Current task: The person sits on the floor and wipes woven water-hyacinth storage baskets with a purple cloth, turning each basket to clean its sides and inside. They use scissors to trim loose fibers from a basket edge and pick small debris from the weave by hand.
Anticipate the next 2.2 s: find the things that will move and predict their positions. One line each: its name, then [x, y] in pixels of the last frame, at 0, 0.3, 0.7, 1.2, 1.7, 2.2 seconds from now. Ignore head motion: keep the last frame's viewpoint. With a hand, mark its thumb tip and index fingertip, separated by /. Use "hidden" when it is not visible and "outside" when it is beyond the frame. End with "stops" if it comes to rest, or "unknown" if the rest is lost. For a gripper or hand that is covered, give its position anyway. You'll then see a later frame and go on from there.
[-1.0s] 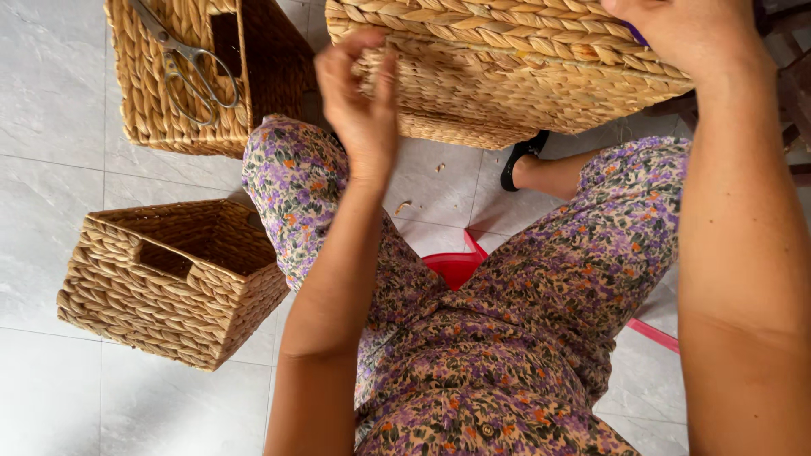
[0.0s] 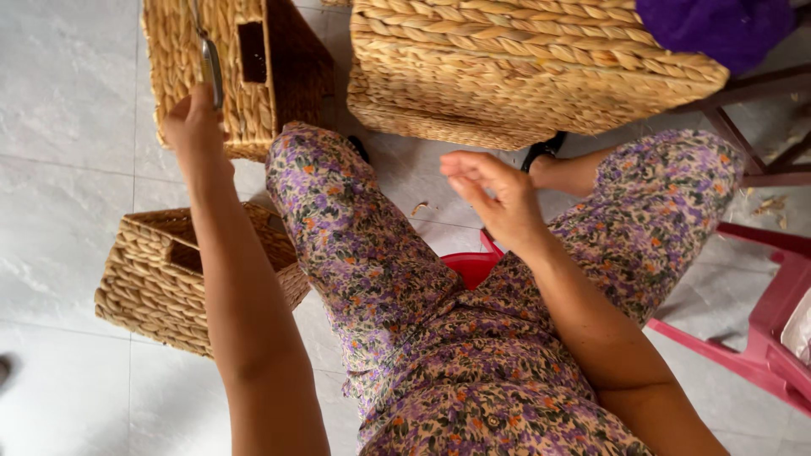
metal scissors: [205, 48] [407, 117] [521, 187] [503, 172] [502, 157] [504, 149]
left hand: [209, 79]/[219, 87] [378, 195]/[373, 193] [455, 151]/[441, 117] [485, 75]/[473, 34] [491, 72]/[472, 38] [491, 69]/[474, 33]
right hand: [453, 181]/[446, 157] [464, 182]/[444, 137] [509, 181]/[504, 149] [490, 176]/[494, 139] [488, 159]/[493, 119] [491, 152]/[498, 109]

